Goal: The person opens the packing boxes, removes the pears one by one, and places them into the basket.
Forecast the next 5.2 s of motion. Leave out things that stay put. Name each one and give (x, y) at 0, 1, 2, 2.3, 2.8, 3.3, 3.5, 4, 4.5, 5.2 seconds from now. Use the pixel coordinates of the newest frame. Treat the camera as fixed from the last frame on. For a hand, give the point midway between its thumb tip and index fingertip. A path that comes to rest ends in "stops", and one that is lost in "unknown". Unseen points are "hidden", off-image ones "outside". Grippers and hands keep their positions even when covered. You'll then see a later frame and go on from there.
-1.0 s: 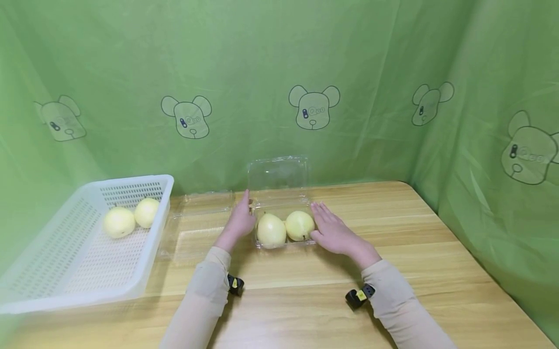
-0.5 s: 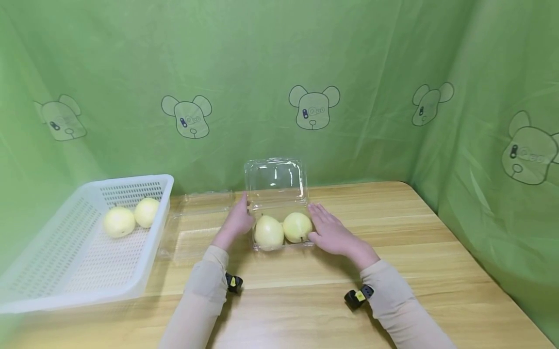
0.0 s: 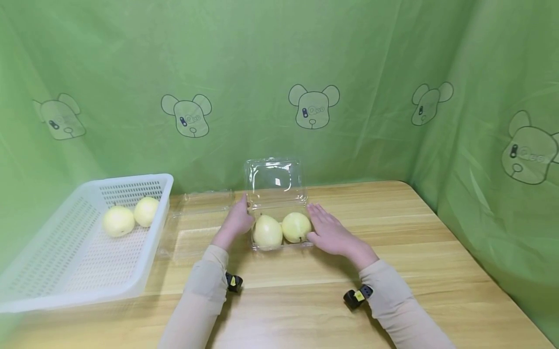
left hand: (262, 204) (262, 205) (263, 207) (263, 207) (266, 210) (266, 214) (265, 215) (267, 217) (267, 217) (265, 213)

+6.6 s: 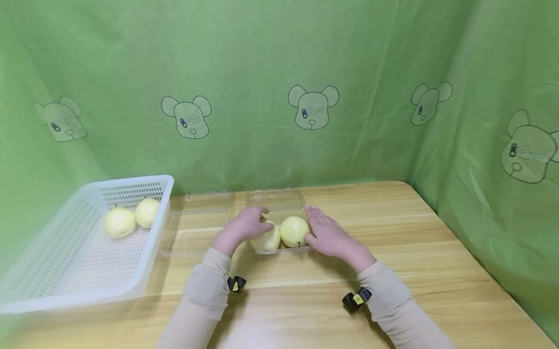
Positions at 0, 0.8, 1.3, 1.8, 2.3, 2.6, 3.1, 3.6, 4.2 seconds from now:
oval yellow pear: (266, 237) (267, 236) (268, 236) (268, 236) (267, 234) (266, 232) (265, 228) (259, 222) (248, 215)
left hand: (285, 217) (294, 232) (296, 235) (294, 234) (294, 229) (293, 226) (292, 221) (285, 213) (274, 205)

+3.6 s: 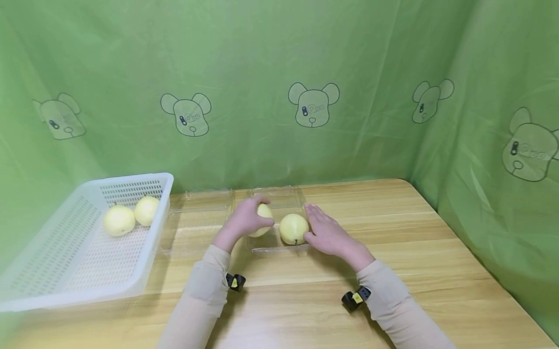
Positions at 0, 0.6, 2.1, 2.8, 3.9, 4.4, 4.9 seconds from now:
oval yellow pear: (259, 220) (248, 213) (208, 192) (182, 183) (134, 186) (123, 190) (115, 196)
left hand: (285, 211) (274, 203) (234, 181) (209, 171) (164, 173) (152, 177) (140, 180)

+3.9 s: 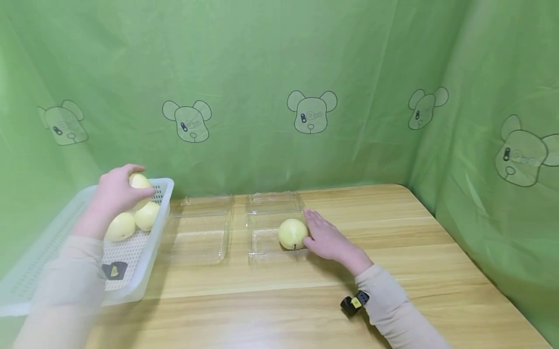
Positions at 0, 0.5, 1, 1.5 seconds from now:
oval yellow pear: (136, 191) (125, 195) (116, 201) (111, 207)
left hand: (165, 178) (153, 182) (142, 185) (135, 192)

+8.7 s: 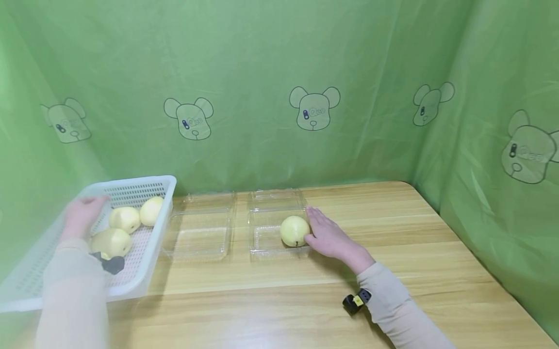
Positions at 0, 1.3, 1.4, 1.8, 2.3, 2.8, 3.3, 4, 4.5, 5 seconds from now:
left hand: (119, 196) (119, 168) (124, 169) (128, 169) (145, 168) (174, 167) (222, 170) (278, 190) (296, 201) (307, 211)

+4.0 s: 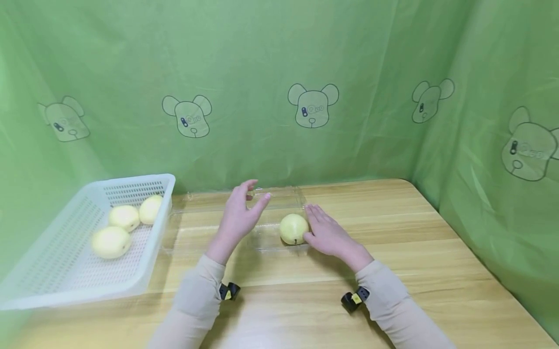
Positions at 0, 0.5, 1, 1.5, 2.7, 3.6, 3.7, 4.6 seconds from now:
left hand: (277, 187) (295, 198) (305, 208) (309, 214) (310, 219) (308, 226) stops

